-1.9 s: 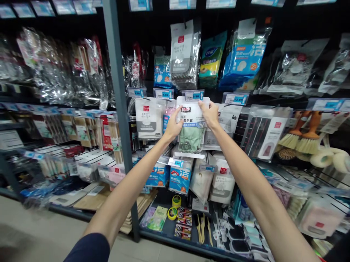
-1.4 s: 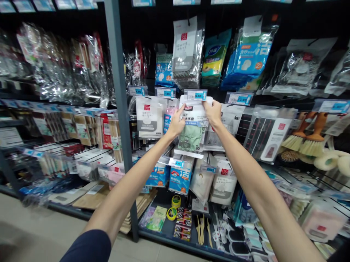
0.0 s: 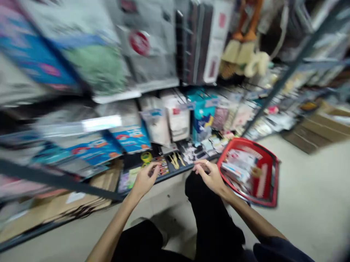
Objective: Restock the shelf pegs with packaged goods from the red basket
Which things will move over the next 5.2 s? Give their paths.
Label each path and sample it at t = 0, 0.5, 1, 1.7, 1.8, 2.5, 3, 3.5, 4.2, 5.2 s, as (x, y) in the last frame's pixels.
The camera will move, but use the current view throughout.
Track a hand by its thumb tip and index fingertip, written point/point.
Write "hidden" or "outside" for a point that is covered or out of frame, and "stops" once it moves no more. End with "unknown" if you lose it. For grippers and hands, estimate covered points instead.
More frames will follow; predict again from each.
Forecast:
white pack of silver cleaning cloths: (241, 160) (241, 162) (250, 155) (141, 169) (141, 168) (154, 169) (155, 165) (157, 173) (167, 175) (159, 50)
left hand: (156, 170)/(157, 170) (160, 183)/(158, 181) (162, 179)/(162, 178) (133, 169)/(136, 165) (132, 168)/(135, 165) (143, 166)/(145, 163) (140, 165)/(143, 162) (133, 166)/(137, 163) (144, 168)/(148, 167) outside
right hand: (201, 164)/(197, 161) (244, 171)/(247, 173) (259, 163)/(263, 163) (152, 158)/(155, 154) (152, 159)/(154, 155) (162, 156)/(163, 153) (163, 155)/(163, 153) (161, 160)/(161, 156) (165, 156)/(166, 154) outside

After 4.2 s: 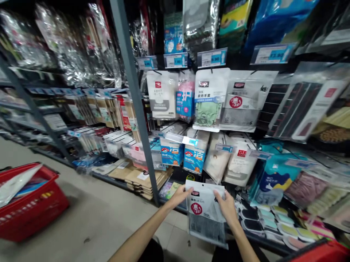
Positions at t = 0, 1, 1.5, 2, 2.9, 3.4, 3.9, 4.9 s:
white pack of silver cleaning cloths: (206, 213) (248, 112) (250, 105) (247, 107) (237, 123) stops
blue and white pack of cloths: outside outside outside outside outside outside outside (190, 193)
left hand: (194, 189)/(195, 190) (243, 84)/(243, 77) (241, 74)/(242, 69) (242, 82)/(241, 76) unknown
right hand: (215, 190)/(215, 189) (284, 79)/(283, 84) (284, 66)/(284, 71) (276, 71)/(277, 75) outside unknown

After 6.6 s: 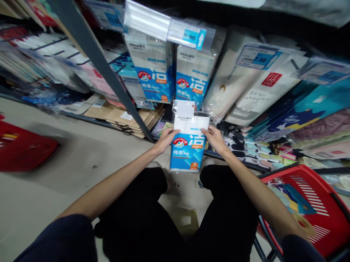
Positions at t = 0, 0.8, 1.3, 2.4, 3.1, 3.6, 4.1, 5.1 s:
blue and white pack of cloths: (189, 140) (186, 144) (189, 148) (197, 149) (194, 142) (192, 137) (195, 142) (183, 88)
right hand: (200, 129)/(200, 129) (200, 130)/(200, 131) (200, 131)/(198, 131) (202, 155)/(211, 154) unknown

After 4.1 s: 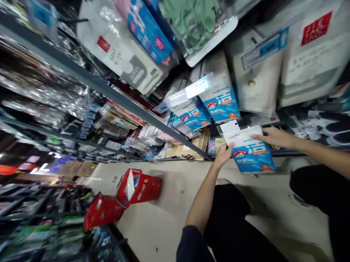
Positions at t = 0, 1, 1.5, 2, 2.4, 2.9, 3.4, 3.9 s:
blue and white pack of cloths: (250, 149) (210, 115) (214, 116) (217, 114) (215, 109) (216, 106) (217, 102) (215, 106)
left hand: (232, 143)/(233, 145) (192, 100)/(186, 96) (193, 98)/(185, 101) (203, 97)/(197, 95) (206, 98)/(198, 94) (211, 107)/(202, 98) (216, 104)/(204, 93) (181, 99)/(191, 99)
right hand: (250, 136)/(251, 138) (210, 84)/(209, 82) (211, 79)/(211, 80) (212, 80)/(213, 77) (220, 72)/(225, 65) (224, 107)/(221, 97) (222, 111)/(221, 99) (217, 82)/(214, 89)

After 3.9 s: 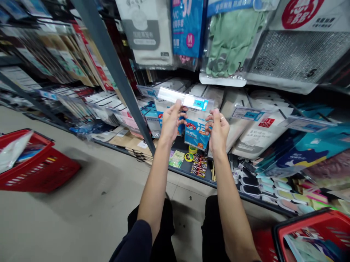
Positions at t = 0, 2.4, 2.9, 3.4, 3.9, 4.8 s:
teal pack of rubber gloves: (314, 247) outside outside (215, 186) (201, 166) (206, 165)
left hand: (178, 100)/(185, 106) (208, 194)/(202, 185) (231, 184)/(227, 187) (209, 178)/(209, 176) (196, 162)/(193, 165) (201, 164)/(198, 163)
right hand: (215, 110)/(208, 113) outside outside (226, 206)/(226, 194) (212, 168)/(210, 166) (213, 167)/(213, 163)

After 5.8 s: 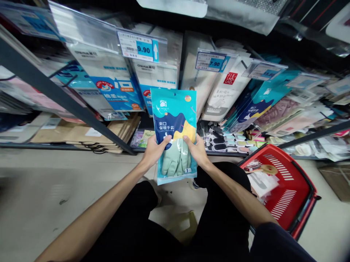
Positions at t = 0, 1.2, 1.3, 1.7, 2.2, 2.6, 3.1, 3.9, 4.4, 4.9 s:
teal pack of rubber gloves: (175, 136) (176, 142) (178, 143) (184, 137) (211, 128) (252, 132) (274, 111) (271, 108) (265, 106) (261, 106)
left hand: (172, 135)/(169, 135) (172, 132)/(172, 132) (173, 131)/(173, 131) (180, 131)/(178, 129) (206, 135)/(201, 133) (245, 134)/(236, 133) (282, 99)/(268, 105) (281, 87)/(270, 94) (280, 81)/(266, 92) (267, 90)/(262, 91)
right hand: (184, 135)/(184, 132) (186, 134)/(186, 129) (186, 133)/(185, 129) (194, 126)/(191, 125) (239, 115)/(233, 114) (285, 109)/(277, 110) (303, 98)/(297, 99) (297, 87)/(303, 85) (286, 86)/(294, 84) (279, 97)/(289, 90)

